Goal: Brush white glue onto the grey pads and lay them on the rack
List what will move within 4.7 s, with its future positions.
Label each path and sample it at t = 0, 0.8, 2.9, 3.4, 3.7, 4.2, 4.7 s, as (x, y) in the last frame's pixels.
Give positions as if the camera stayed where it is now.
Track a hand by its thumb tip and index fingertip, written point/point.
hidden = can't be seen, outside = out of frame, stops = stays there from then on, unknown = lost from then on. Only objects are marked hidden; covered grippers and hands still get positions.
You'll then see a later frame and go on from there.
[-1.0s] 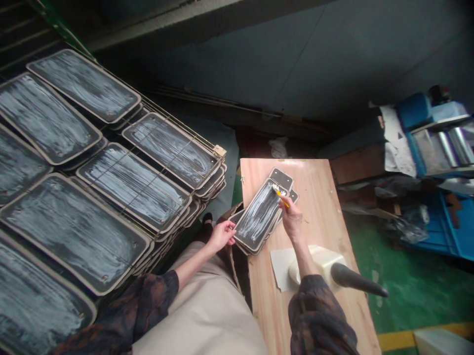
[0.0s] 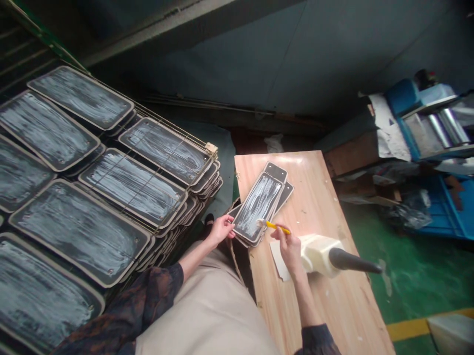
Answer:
yellow-handled glue brush: (275, 227) (284, 198) hidden hidden hidden (298, 223) (289, 194)
grey pad with beige border: (258, 207) (258, 208) (143, 188) (145, 189) (138, 189) (130, 189) (130, 189)
left hand: (238, 224)/(234, 222) (241, 225)/(236, 221) (123, 238)/(109, 218) (156, 231)/(146, 224) (154, 229)/(146, 228) (210, 245)/(210, 245) (237, 228)/(232, 224)
right hand: (280, 230)/(277, 226) (289, 202)/(282, 199) unknown

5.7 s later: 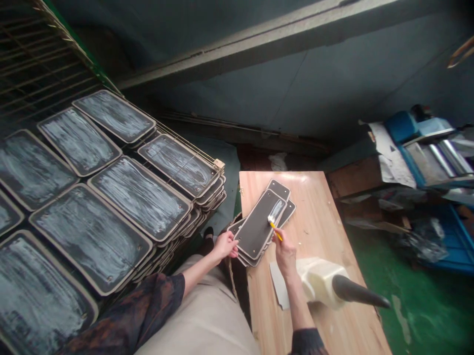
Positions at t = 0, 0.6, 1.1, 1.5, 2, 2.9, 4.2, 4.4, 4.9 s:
yellow-handled glue brush: (276, 231) (263, 264) (264, 244) (266, 225) (282, 201) (270, 222) (282, 210) (280, 209) (289, 212)
left hand: (240, 240)/(235, 241) (240, 241)/(235, 241) (238, 241)/(237, 239) (237, 241)/(241, 232) stops
right hand: (276, 236)/(274, 230) (266, 271)/(261, 265) (271, 247)/(267, 243) (274, 225)/(270, 224) (284, 205)/(282, 201) (270, 228)/(268, 224) (293, 210)/(289, 209) (290, 209)/(287, 208) (293, 214)/(292, 214)

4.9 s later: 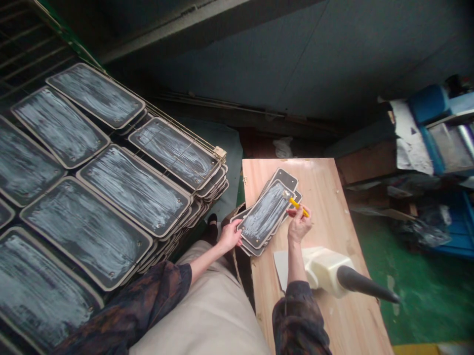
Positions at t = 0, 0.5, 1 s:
yellow-handled glue brush: (296, 204) (272, 243) (273, 254)
right hand: (301, 207)/(300, 206) (281, 247)/(277, 245) (283, 259)/(278, 255)

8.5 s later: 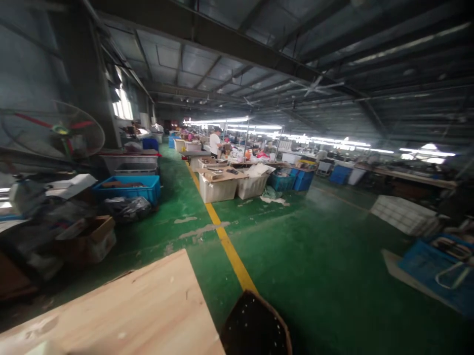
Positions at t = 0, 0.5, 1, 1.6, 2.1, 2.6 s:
yellow-handled glue brush: hidden (343, 353) (315, 325) (298, 308) (298, 330) (293, 330)

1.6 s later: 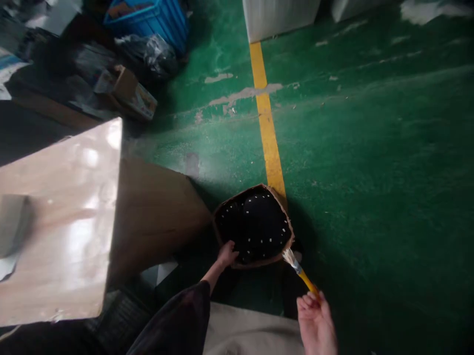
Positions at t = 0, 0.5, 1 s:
yellow-handled glue brush: (303, 275) (299, 263) (292, 259)
left hand: (236, 253)/(236, 247) (240, 222)/(247, 219) (235, 236)/(243, 222)
right hand: (318, 293)/(316, 296) (312, 269)/(307, 270) (302, 265)/(300, 267)

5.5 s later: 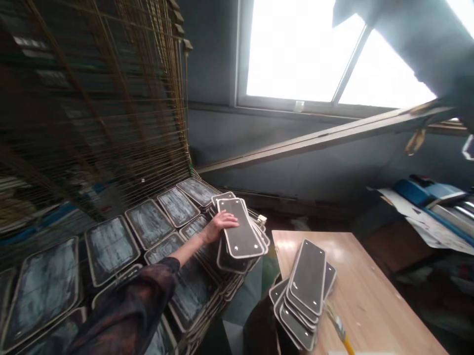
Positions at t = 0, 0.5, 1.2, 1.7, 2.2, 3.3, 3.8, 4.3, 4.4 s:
yellow-handled glue brush: hidden (346, 354) outside outside outside outside outside (345, 314) (322, 285)
left hand: (232, 227)/(238, 223) (218, 231)/(233, 227) (230, 269)/(224, 259) (233, 268)/(225, 265) (234, 269)/(226, 268) (237, 273)/(231, 274) (235, 271)/(228, 273) (234, 259)/(226, 266) (232, 258)/(224, 265)

